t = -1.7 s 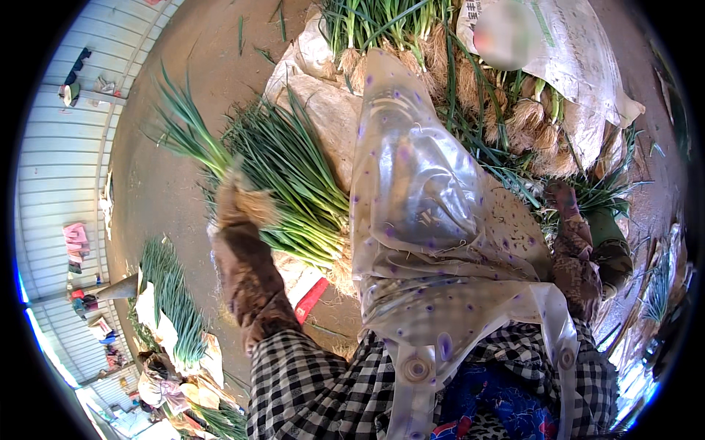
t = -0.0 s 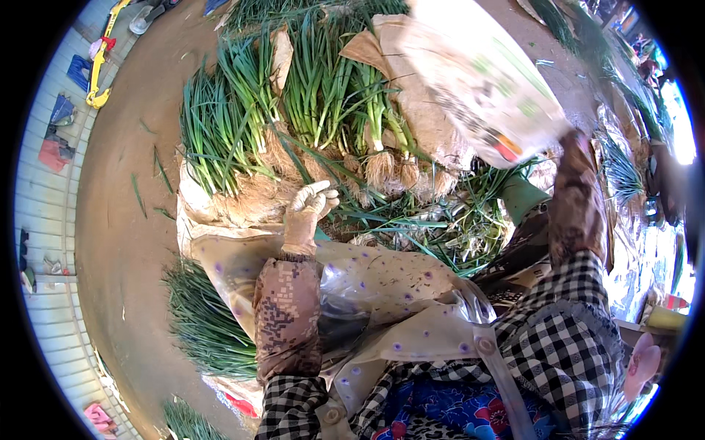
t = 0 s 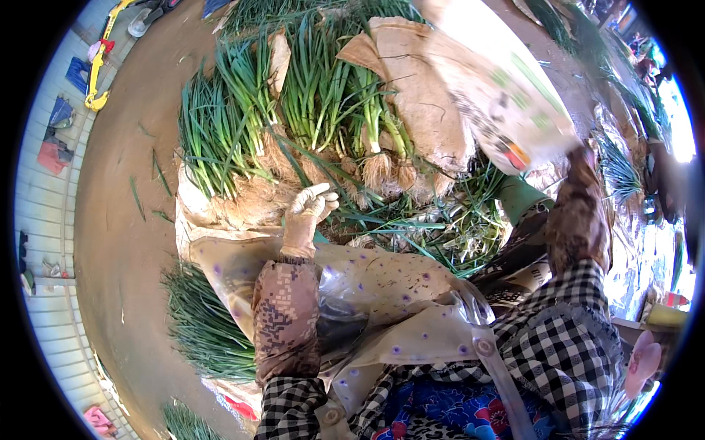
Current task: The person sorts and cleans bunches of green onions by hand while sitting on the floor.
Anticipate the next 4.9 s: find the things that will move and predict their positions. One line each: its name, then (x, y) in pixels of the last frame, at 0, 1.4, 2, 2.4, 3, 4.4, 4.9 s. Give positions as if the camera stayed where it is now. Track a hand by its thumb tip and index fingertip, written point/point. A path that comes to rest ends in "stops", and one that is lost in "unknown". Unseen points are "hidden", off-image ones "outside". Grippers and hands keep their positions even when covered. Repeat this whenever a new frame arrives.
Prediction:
white printed sack: (501, 88) hidden hidden hidden hidden (585, 266) (585, 266)
large bunch of green onions: (344, 97) (301, 114) (310, 99) (326, 88) (407, 64) (429, 72) (380, 116)
left hand: (319, 200)/(324, 189) (300, 160)/(297, 161) (316, 133)/(289, 136) (323, 133)/(327, 146) (414, 108)/(392, 101) (416, 203)/(405, 187) (411, 190)/(414, 179)
right hand: (543, 131)/(547, 124) (352, 146)/(356, 145) (334, 141)/(348, 141) (337, 143)/(345, 140) (462, 91)/(455, 77) (455, 136)/(460, 135) (424, 182)/(420, 173)

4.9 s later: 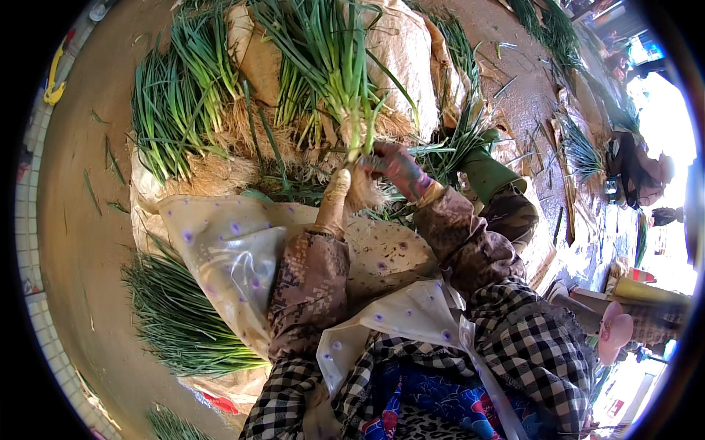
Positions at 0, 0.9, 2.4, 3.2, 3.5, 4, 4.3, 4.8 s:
handful of green onions: (357, 110) (351, 108) (364, 126) (337, 126) (359, 125) (360, 129) (419, 107) (387, 109)
left hand: (349, 173)/(353, 162) (347, 172)/(354, 165) (353, 185)/(363, 178) (342, 182)/(353, 183) (353, 184)/(346, 178) (321, 181)/(333, 188) (245, 184)/(244, 196) (352, 187)/(333, 161)
right hand: (363, 165)/(359, 155) (443, 174)/(444, 165) (380, 153)/(374, 153) (407, 128)/(394, 122) (353, 125)/(346, 133) (356, 130)/(350, 138) (415, 92)/(402, 101) (383, 114)/(378, 119)

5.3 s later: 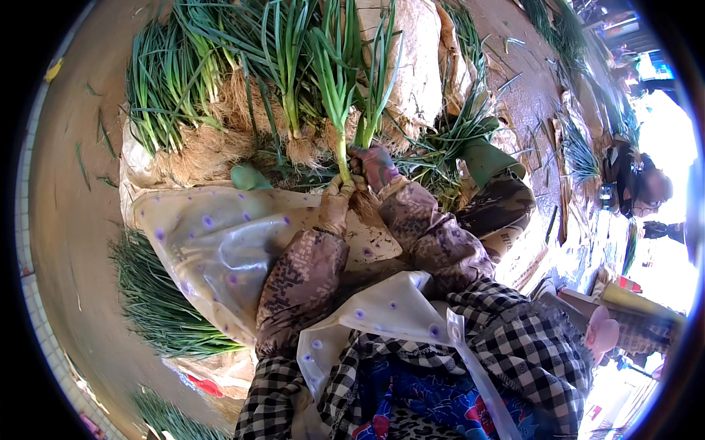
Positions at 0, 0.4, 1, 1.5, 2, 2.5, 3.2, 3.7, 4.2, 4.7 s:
handful of green onions: (342, 121) (318, 120) (343, 119) (336, 121) (347, 117) (360, 123) (367, 129) (370, 125) (384, 119) (390, 97)
left hand: (345, 183)/(351, 182) (312, 165)/(335, 162) (362, 192)/(354, 160) (350, 186)/(348, 179) (347, 179)/(346, 169) (358, 186)/(341, 178) (374, 197)/(374, 180) (344, 179)/(366, 175) (347, 181)/(353, 177) (321, 204)/(327, 199)
right hand: (344, 146)/(343, 149) (374, 156)/(373, 157) (403, 129)/(400, 133) (392, 141)/(390, 145) (450, 137)/(450, 139) (356, 123)/(359, 136) (369, 121)/(358, 122) (376, 112)/(361, 114) (388, 104)/(372, 108) (391, 81)/(386, 87)

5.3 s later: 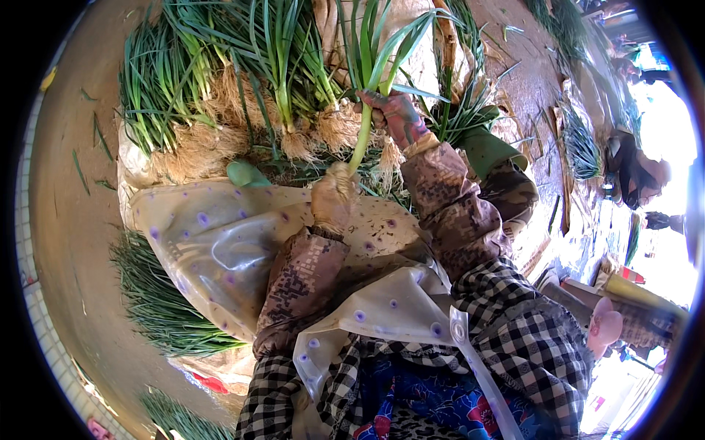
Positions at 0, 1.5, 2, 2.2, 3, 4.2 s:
large bunch of green onions: (295, 68) (295, 68) (295, 68) (295, 68) (272, 50) (354, 27)
handful of green onions: (369, 104) (328, 128) (335, 122) (237, 129) (216, 138) (299, 96)
left hand: (348, 168)/(355, 172) (340, 174)/(354, 172) (348, 178)/(360, 159) (271, 170)/(288, 121) (286, 135)/(282, 126) (341, 145)/(339, 138)
right hand: (367, 91)/(362, 96) (351, 129)/(343, 132) (403, 176)/(404, 173) (419, 161)/(427, 152) (333, 127)/(343, 110) (338, 99)/(340, 77)

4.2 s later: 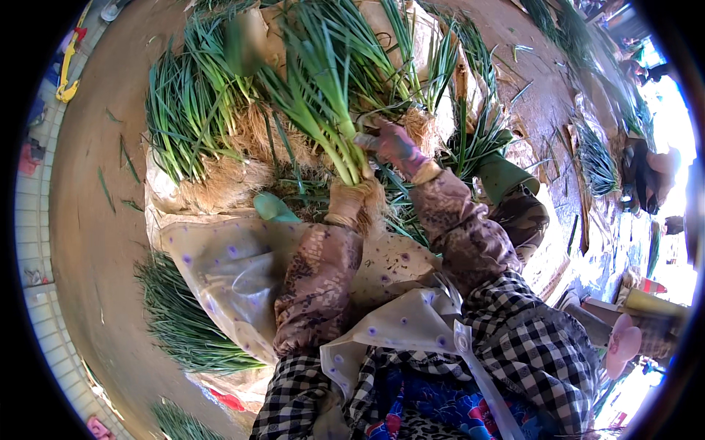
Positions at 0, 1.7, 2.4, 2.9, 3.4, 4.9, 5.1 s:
handful of green onions: (331, 132) (335, 151) (302, 160) (328, 168) (326, 162) (325, 172) (336, 167)
left hand: (369, 176)/(367, 170) (359, 190)/(360, 186) (343, 185)/(348, 190) (364, 208)/(365, 203) (354, 197)/(362, 196) (371, 209)/(372, 209) (374, 216)/(374, 213)
right hand: (365, 135)/(366, 115) (369, 207)/(371, 198) (406, 138)/(401, 133) (362, 157)/(362, 159) (427, 208)/(428, 199) (375, 165)/(376, 155) (351, 163)/(359, 150)

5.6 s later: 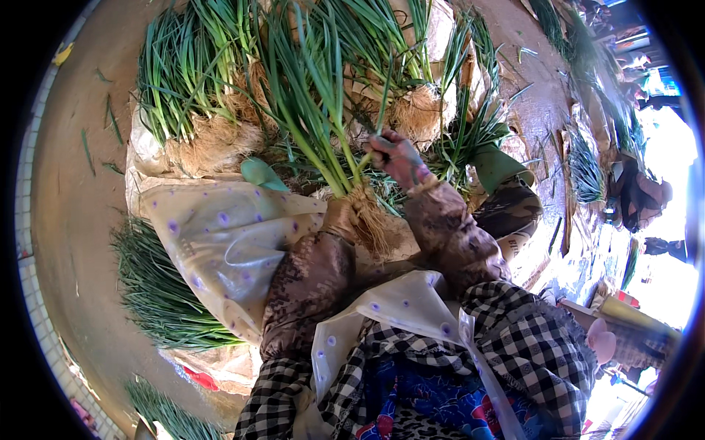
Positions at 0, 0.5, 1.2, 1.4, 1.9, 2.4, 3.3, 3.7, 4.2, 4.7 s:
handful of green onions: (325, 141) (321, 125) (298, 132) (305, 132) (321, 133) (321, 135) (329, 136) (323, 139) (333, 142) (337, 146)
left hand: (362, 186)/(368, 180) (357, 169)/(360, 155) (346, 166)/(351, 153) (355, 167)/(358, 155) (352, 176)/(359, 173) (352, 175)/(352, 173) (344, 178)/(350, 179) (347, 177)/(350, 179) (367, 187)/(367, 182) (350, 187)/(352, 185)
right hand: (374, 139)/(375, 139) (472, 150)/(478, 148) (434, 76)/(432, 72) (392, 141)/(398, 135) (358, 126)/(358, 125) (371, 163)/(371, 170) (367, 179)/(359, 173) (377, 234)/(372, 227) (377, 152)/(372, 154) (361, 222)/(369, 218)

